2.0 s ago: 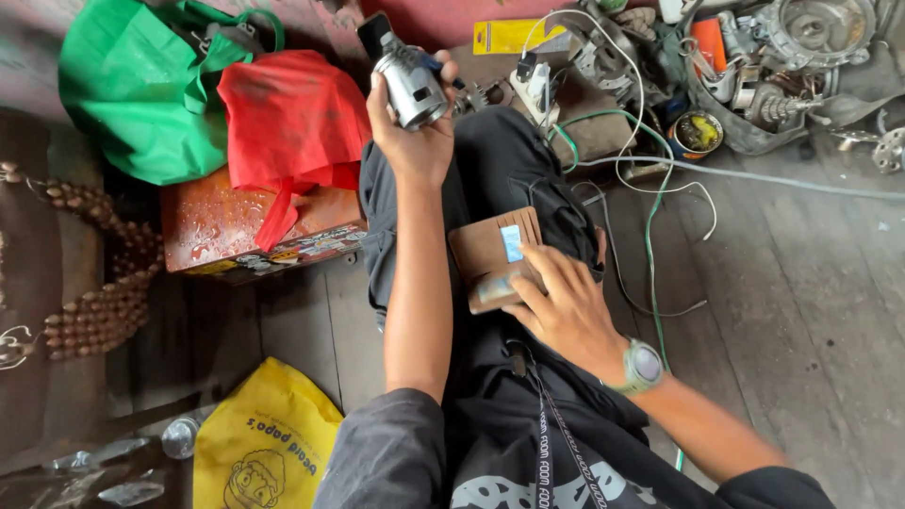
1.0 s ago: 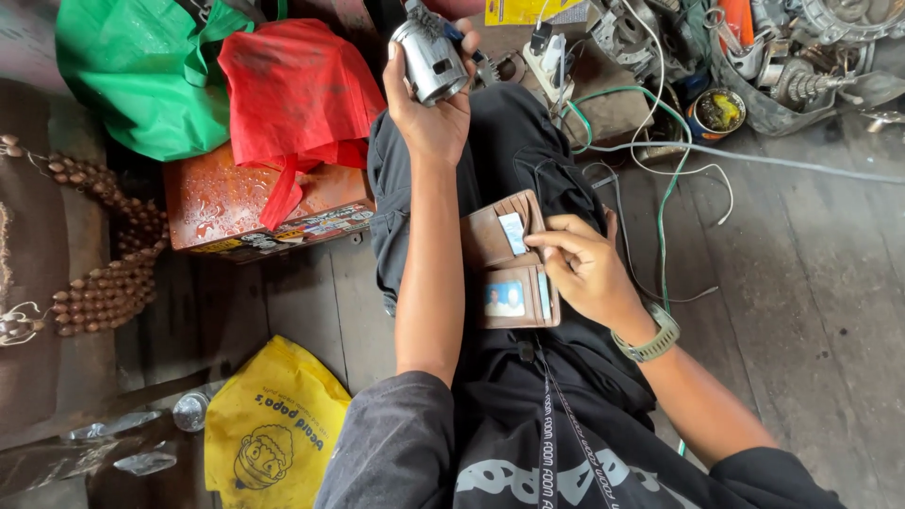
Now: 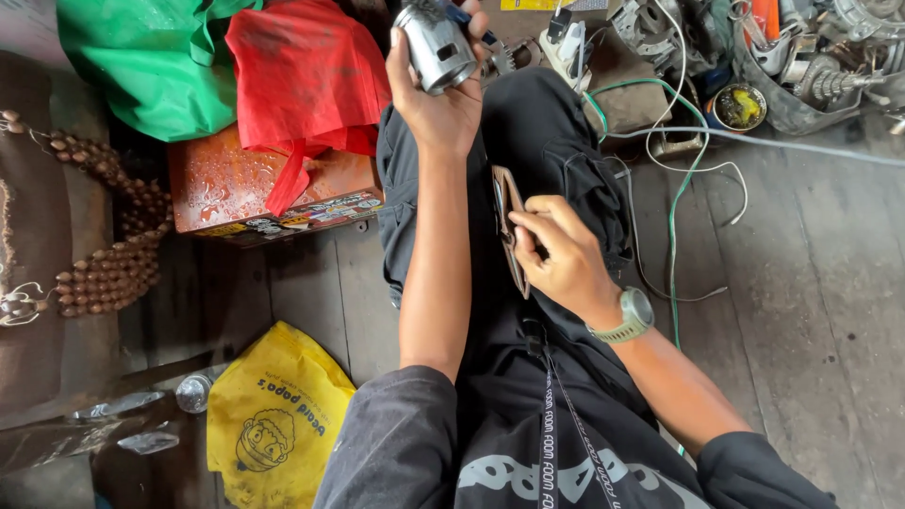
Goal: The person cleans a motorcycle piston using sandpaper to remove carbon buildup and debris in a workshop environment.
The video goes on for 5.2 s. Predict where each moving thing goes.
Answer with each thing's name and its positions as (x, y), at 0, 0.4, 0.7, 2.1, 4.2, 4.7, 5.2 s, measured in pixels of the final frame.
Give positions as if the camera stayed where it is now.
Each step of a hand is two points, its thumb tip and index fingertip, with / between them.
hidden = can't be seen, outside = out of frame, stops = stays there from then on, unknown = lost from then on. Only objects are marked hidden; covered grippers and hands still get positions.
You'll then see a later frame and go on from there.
silver motorcycle piston: (437, 49) (450, 56) (459, 53) (470, 55) (477, 42) stops
brown and black leather wallet: (511, 232) (527, 210) (528, 212) (530, 212) (525, 195) stops
small blue-handled cleaning tool: (455, 13) (468, 19) (479, 20) hidden (503, 16) (495, 15) (489, 19)
left hand: (393, 37)/outside (405, 41)/(452, 5) (415, 42)/(461, 3) (429, 44)/(466, 13) (439, 21)/outside (432, 24)/outside (433, 32)/outside
right hand: (524, 231)/(516, 215) (525, 227)/(550, 186) (523, 233)/(545, 186) (541, 244)/(538, 227) unknown

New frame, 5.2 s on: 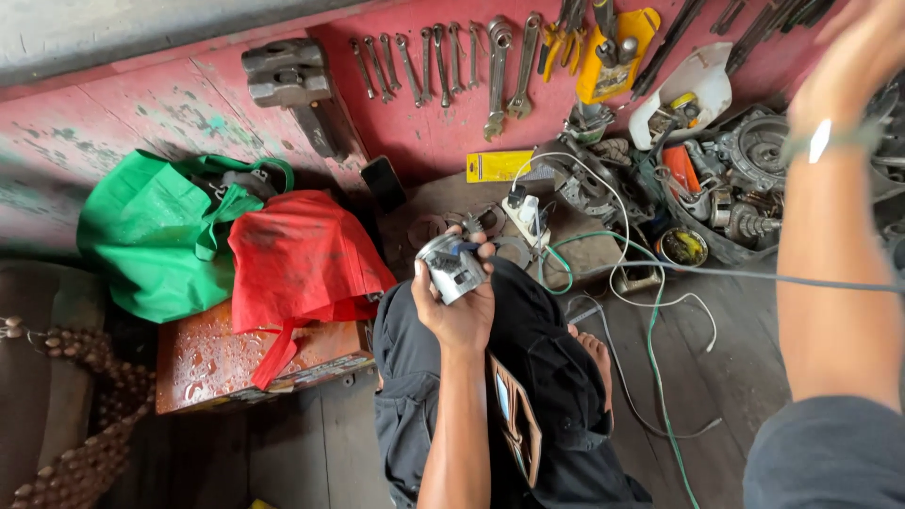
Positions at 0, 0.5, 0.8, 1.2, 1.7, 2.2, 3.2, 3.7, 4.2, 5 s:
silver motorcycle piston: (452, 269) (447, 282) (443, 290) (432, 290) (428, 289) (431, 290) (426, 285) (426, 281) (423, 281) (426, 274)
brown and black leather wallet: (516, 420) (507, 438) (514, 465) (619, 504) outside outside outside outside outside hidden
small blue-handled cleaning tool: (465, 247) (464, 259) (459, 268) (446, 268) (443, 266) (447, 269) (443, 265) (444, 261) (439, 261) (442, 252)
left hand: (418, 263)/(454, 228) (415, 277)/(446, 242) (410, 289)/(441, 253) (397, 288)/(430, 254) (394, 288)/(428, 253) (397, 286)/(429, 251) (392, 284)/(426, 251) (392, 280)/(426, 248) (389, 281)/(421, 249) (391, 275)/(424, 240)
right hand: (873, 28)/(853, 30) (500, 445)/(516, 388) (524, 447)/(511, 398) (651, 495)/(626, 444) outside/(616, 446) outside/(608, 467) outside outside outside outside

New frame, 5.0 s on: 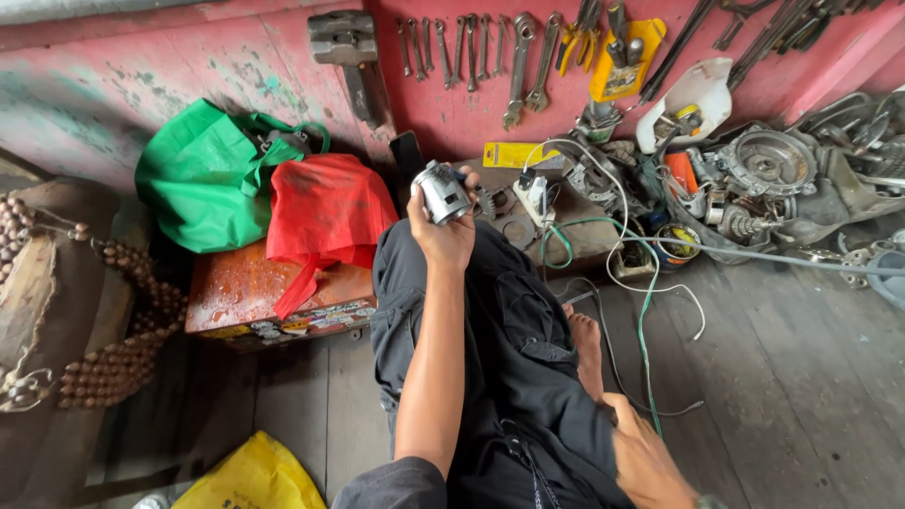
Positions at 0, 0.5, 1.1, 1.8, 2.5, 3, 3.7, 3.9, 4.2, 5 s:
silver motorcycle piston: (443, 194) (442, 195) (429, 192) (416, 191) (420, 191) (414, 189) (430, 194) (426, 192) (427, 193) (457, 211)
small blue-handled cleaning tool: (458, 175) (457, 178) (443, 175) (428, 172) (432, 171) (425, 171) (443, 174) (438, 172) (440, 173) (488, 205)
left hand: (414, 189)/(445, 165) (414, 189)/(443, 167) (403, 189)/(432, 166) (387, 187)/(418, 161) (392, 184)/(418, 159) (385, 185)/(412, 160) (405, 186)/(433, 163) (401, 187)/(430, 164) (402, 189)/(431, 166) (427, 196)/(475, 172)

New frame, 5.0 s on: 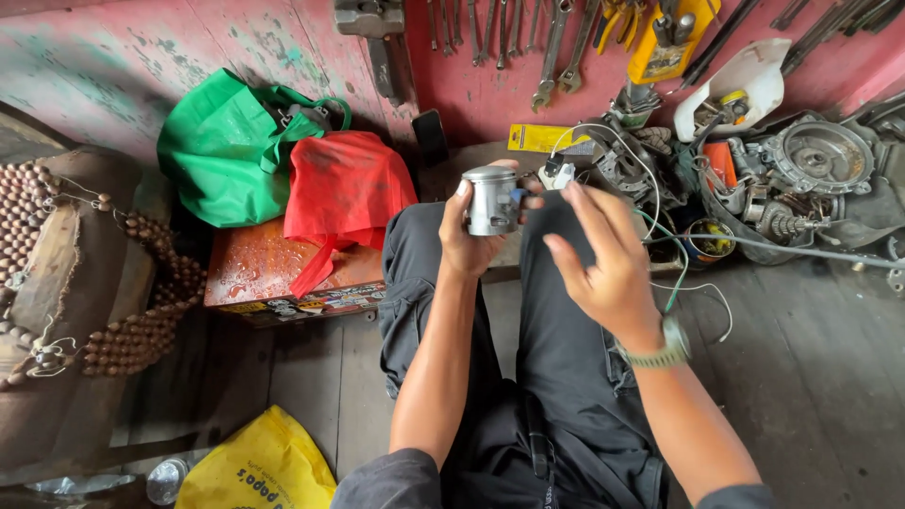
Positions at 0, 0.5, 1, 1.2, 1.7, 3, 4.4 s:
silver motorcycle piston: (489, 201) (509, 201) (495, 204) stops
small blue-handled cleaning tool: (523, 197) (573, 174) (554, 185) (534, 196) stops
left hand: (457, 183)/(512, 158) (490, 186)/(525, 157) (471, 187)/(505, 159) (478, 190)/(503, 157) (473, 189)/(501, 158) (470, 191)/(491, 151) (470, 190)/(494, 153)
right hand: (552, 234)/(563, 192) (562, 174)/(554, 169) (560, 186)/(566, 181) (543, 193)/(550, 186) (549, 196)/(554, 192) (548, 196)/(546, 194) (541, 201)/(540, 198)

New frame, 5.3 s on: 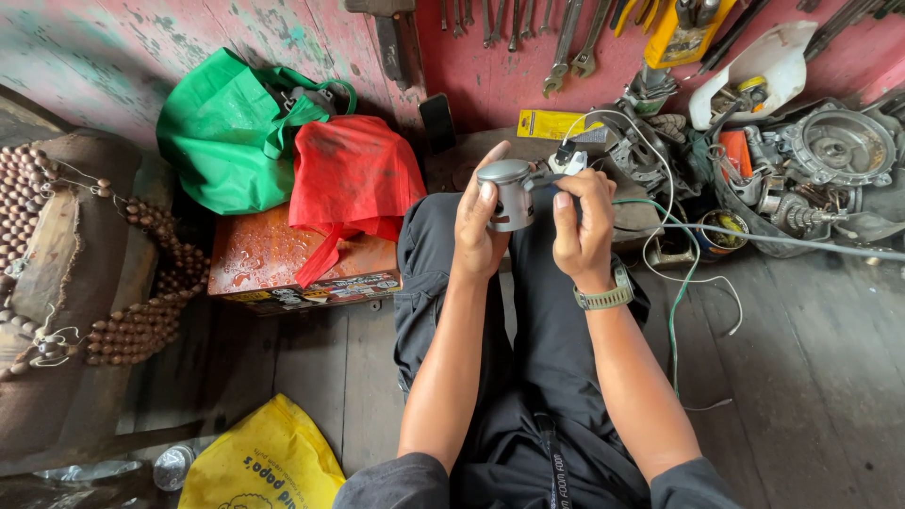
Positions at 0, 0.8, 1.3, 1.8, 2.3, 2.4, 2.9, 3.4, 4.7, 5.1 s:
silver motorcycle piston: (506, 195) (504, 192) (507, 190) (506, 196) (505, 200) (505, 200) (503, 199) (508, 204) (585, 219) (585, 217)
small blue-handled cleaning tool: (550, 180) (548, 180) (540, 201) (545, 196) (551, 190) (545, 201) (543, 196) (545, 209) (635, 228) (650, 223)
left hand: (487, 187)/(501, 144) (481, 186)/(487, 140) (483, 187)/(492, 142) (482, 191)/(492, 147) (479, 192)/(491, 149) (481, 191)/(492, 148) (482, 193)/(491, 148) (485, 196)/(499, 151) (583, 213)/(581, 153) (589, 213)/(582, 154)
right hand: (560, 191)/(549, 187) (558, 191)/(543, 186) (550, 201)/(537, 196) (558, 197)/(550, 195) (562, 194)/(556, 196) (554, 199)/(548, 200) (557, 197)/(548, 199) (560, 205)/(552, 206) (652, 233)/(641, 223) (669, 231)/(658, 222)

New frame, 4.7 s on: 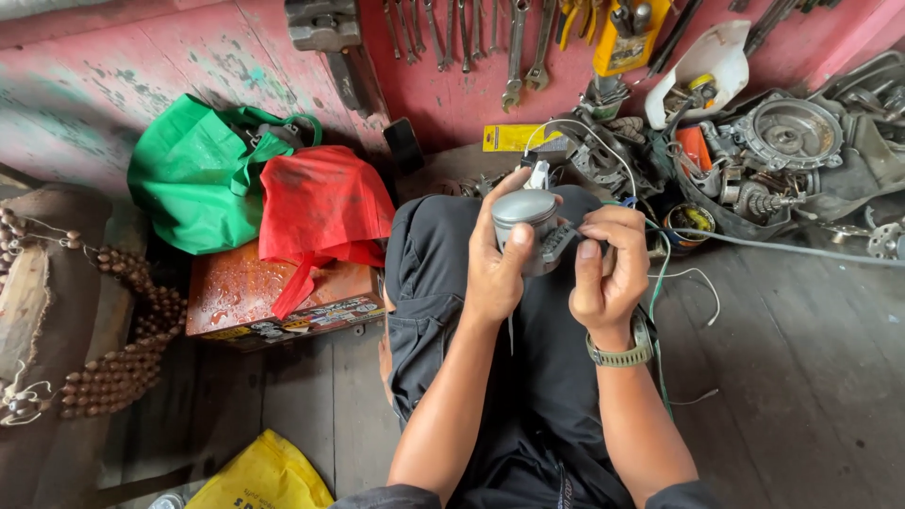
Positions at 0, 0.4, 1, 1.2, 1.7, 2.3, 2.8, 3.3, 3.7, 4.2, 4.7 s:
silver motorcycle piston: (529, 230) (528, 229) (504, 229) (500, 241) (503, 243) (507, 245) (513, 216) (489, 231) (482, 229) (489, 234) (483, 238)
small blue-handled cleaning tool: (574, 235) (587, 229) (563, 228) (568, 225) (572, 224) (563, 237) (592, 188) (559, 212) (548, 207) (542, 214) (542, 214)
left hand: (524, 225)/(520, 169) (528, 224)/(521, 170) (509, 224)/(495, 175) (491, 231)/(489, 190) (493, 235)/(492, 187) (478, 237)/(488, 183) (474, 212)/(493, 138) (455, 218)/(488, 166) (451, 218)/(477, 165) (454, 224)/(480, 172) (452, 234)/(477, 174)
right hand: (589, 238)/(581, 230) (604, 235)/(595, 227) (577, 223)/(572, 217) (582, 224)/(578, 218) (587, 223)/(580, 220) (573, 231)/(566, 228) (610, 183)/(603, 186) (574, 203)/(572, 208) (563, 199)/(561, 204) (558, 204)/(554, 208) (555, 205)/(553, 205)

